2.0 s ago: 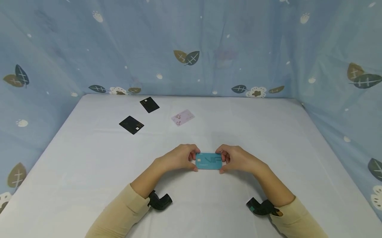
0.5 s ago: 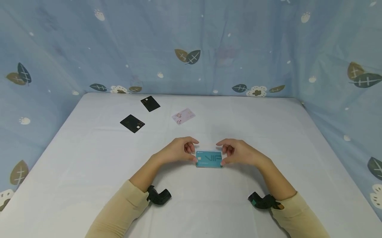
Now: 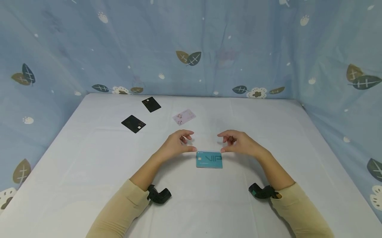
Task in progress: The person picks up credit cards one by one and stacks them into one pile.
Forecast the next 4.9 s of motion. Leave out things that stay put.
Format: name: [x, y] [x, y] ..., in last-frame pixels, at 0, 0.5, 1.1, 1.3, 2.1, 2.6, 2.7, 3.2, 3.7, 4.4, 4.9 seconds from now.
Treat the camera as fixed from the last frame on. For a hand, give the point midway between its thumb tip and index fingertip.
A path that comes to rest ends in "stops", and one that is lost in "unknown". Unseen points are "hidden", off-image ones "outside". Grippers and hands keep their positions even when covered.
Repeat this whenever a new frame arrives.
pink floral card: [184, 117] [184, 117] [184, 117] [184, 117] [184, 117] [184, 117] [184, 117] [186, 120] [186, 121] stops
left hand: [194, 142] [186, 131] [178, 123] [177, 121] [178, 119] [178, 119] [178, 119] [180, 120] stops
right hand: [219, 145] [215, 137] [208, 126] [206, 123] [195, 117] [191, 115] [190, 115] [190, 117] [193, 119] [195, 123] [194, 122]

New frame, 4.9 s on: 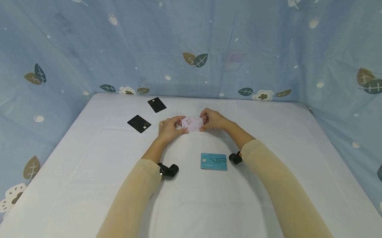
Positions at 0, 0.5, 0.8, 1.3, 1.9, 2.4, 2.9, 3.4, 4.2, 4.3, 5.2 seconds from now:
pink floral card: [192, 124] [192, 126] [195, 128] [199, 133] [207, 140] [211, 147] [214, 151] [215, 155] [214, 159] stops
left hand: [185, 123] [185, 126] [186, 128] [191, 133] [198, 141] [201, 147] [204, 154] [206, 157] [204, 162] stops
right hand: [199, 124] [198, 127] [201, 131] [207, 135] [215, 142] [219, 150] [222, 156] [224, 159] [223, 164] stops

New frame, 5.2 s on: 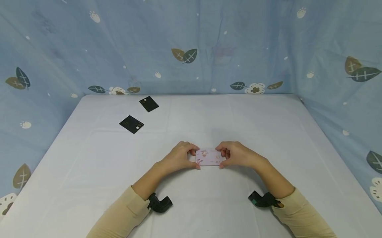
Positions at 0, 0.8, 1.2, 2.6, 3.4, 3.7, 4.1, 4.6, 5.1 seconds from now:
left hand: [198, 161] [198, 160] [198, 160] [186, 146] [161, 138] [148, 135] [138, 132] [126, 128] [121, 124]
right hand: [217, 161] [218, 161] [218, 161] [208, 151] [186, 147] [173, 145] [159, 142] [143, 138] [135, 133]

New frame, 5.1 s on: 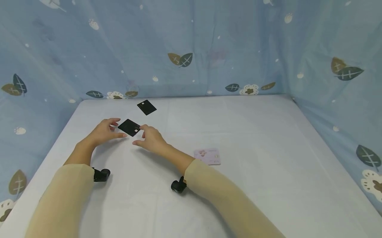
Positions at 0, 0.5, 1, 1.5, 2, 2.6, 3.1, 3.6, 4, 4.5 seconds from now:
black chip card: [130, 128] [132, 128] [135, 129] [136, 133] stops
left hand: [120, 127] [125, 125] [129, 128] [128, 132] [127, 135] stops

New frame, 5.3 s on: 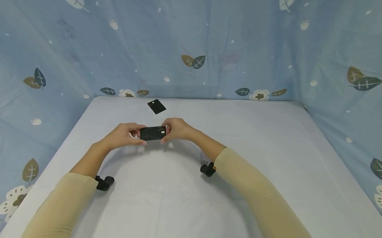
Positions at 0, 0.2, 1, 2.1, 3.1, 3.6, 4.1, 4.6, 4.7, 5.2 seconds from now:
black chip card: [153, 134] [154, 134] [163, 136] [176, 139] [193, 142] [202, 144] [208, 145] [213, 147] stops
left hand: [144, 136] [145, 136] [154, 139] [167, 143] [184, 145] [194, 148] [199, 149] [205, 149] stops
right hand: [159, 135] [161, 135] [170, 139] [184, 142] [200, 145] [210, 148] [215, 148] [220, 150] [221, 151] [223, 153]

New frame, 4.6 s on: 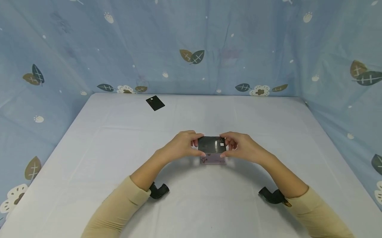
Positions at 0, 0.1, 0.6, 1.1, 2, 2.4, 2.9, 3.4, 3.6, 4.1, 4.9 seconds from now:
black chip card: [212, 145] [213, 145] [214, 147] [214, 150] [212, 155] stops
left hand: [203, 147] [204, 147] [206, 148] [205, 152] [204, 156] [204, 157] [203, 158] [203, 158] [203, 158] [203, 158] [200, 155]
right hand: [220, 147] [220, 148] [222, 151] [221, 153] [220, 158] [220, 158] [221, 159] [221, 159] [221, 159] [221, 159] [219, 152]

